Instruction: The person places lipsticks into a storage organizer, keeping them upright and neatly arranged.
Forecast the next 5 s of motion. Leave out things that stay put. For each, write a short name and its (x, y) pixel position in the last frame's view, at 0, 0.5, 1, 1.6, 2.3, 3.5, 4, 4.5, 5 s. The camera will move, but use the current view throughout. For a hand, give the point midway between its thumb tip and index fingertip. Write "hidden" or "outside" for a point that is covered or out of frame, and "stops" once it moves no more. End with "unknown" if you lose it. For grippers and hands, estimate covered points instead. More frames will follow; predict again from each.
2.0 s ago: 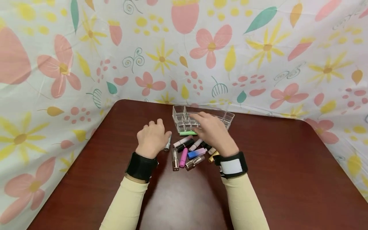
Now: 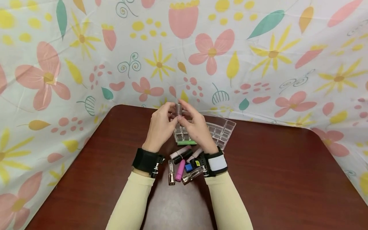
silver-gray lipstick: (179, 111) (177, 120) (177, 120) (177, 123) stops
left hand: (184, 111) (177, 116) (179, 116) (181, 120) (183, 113) (188, 159) (186, 178) (182, 180) (181, 176)
right hand: (184, 109) (185, 119) (187, 121) (186, 125) (195, 114) (203, 128) (180, 148) (179, 165) (175, 166)

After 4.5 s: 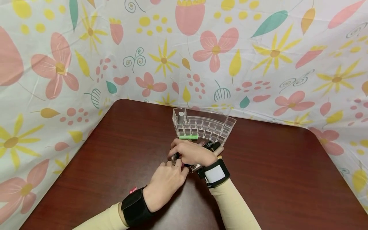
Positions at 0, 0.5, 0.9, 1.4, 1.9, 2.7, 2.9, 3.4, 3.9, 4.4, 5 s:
rose-gold lipstick with clear cap: hidden hidden hidden hidden (181, 134) (204, 121) (202, 121) (203, 113) (194, 117) (192, 119) (187, 116)
left hand: (184, 172) (183, 168) (179, 163) (176, 162) (181, 137) (202, 123) (200, 122) (203, 116) (203, 119) (202, 121) (195, 115)
right hand: (181, 158) (177, 159) (178, 157) (176, 159) (190, 137) (217, 127) (215, 127) (218, 107) (202, 109) (198, 113) (196, 113)

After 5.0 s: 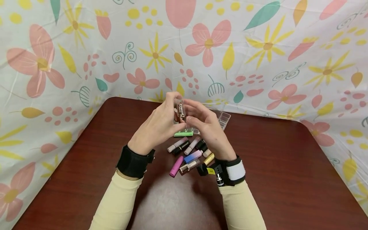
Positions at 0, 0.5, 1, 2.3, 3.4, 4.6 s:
rose-gold lipstick with clear cap: (181, 112) (179, 110) (182, 119) (177, 123) stops
left hand: (189, 111) (185, 105) (177, 109) (177, 119) (178, 118) (206, 155)
right hand: (190, 108) (190, 108) (188, 116) (181, 121) (183, 124) (210, 148)

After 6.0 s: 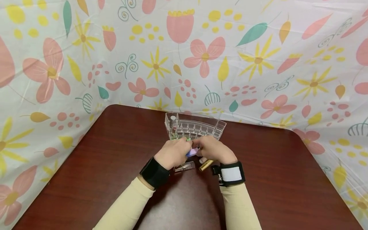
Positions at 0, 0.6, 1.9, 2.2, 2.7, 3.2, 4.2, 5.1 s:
blue and pink gradient lipstick: (193, 152) (193, 131) (197, 123) (200, 124) (198, 127) (200, 126) (196, 126) (215, 124)
left hand: (193, 152) (194, 132) (197, 123) (203, 127) (209, 127) (209, 126) (202, 123) (190, 133)
right hand: (200, 151) (203, 134) (212, 127) (215, 119) (212, 115) (209, 116) (206, 116) (223, 122)

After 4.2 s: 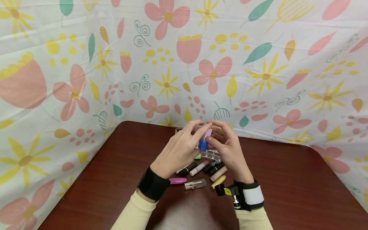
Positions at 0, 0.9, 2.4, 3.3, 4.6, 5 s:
blue and pink gradient lipstick: (205, 139) (224, 138) (215, 142) stops
left hand: (211, 136) (199, 147) (198, 148) (204, 147) (199, 184) (195, 185)
right hand: (214, 130) (233, 135) (223, 138) (218, 138) (207, 178) (203, 183)

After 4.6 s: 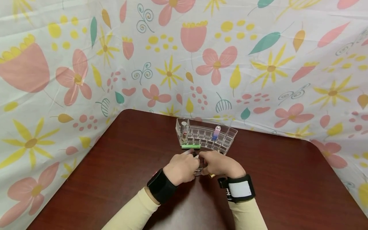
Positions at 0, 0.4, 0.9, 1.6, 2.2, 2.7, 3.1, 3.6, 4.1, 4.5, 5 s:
metallic lipstick with clear cap: (199, 171) (198, 170) (199, 163) (211, 136) (218, 135) (219, 135) (219, 135) (220, 136) (206, 140) (205, 137) (209, 133)
left hand: (199, 174) (195, 175) (198, 162) (206, 135) (212, 133) (214, 135) (214, 135) (220, 141) (218, 136) (215, 135) (213, 130)
right hand: (207, 169) (203, 173) (207, 163) (223, 137) (227, 136) (232, 137) (231, 138) (234, 131) (217, 127) (208, 130) (211, 127)

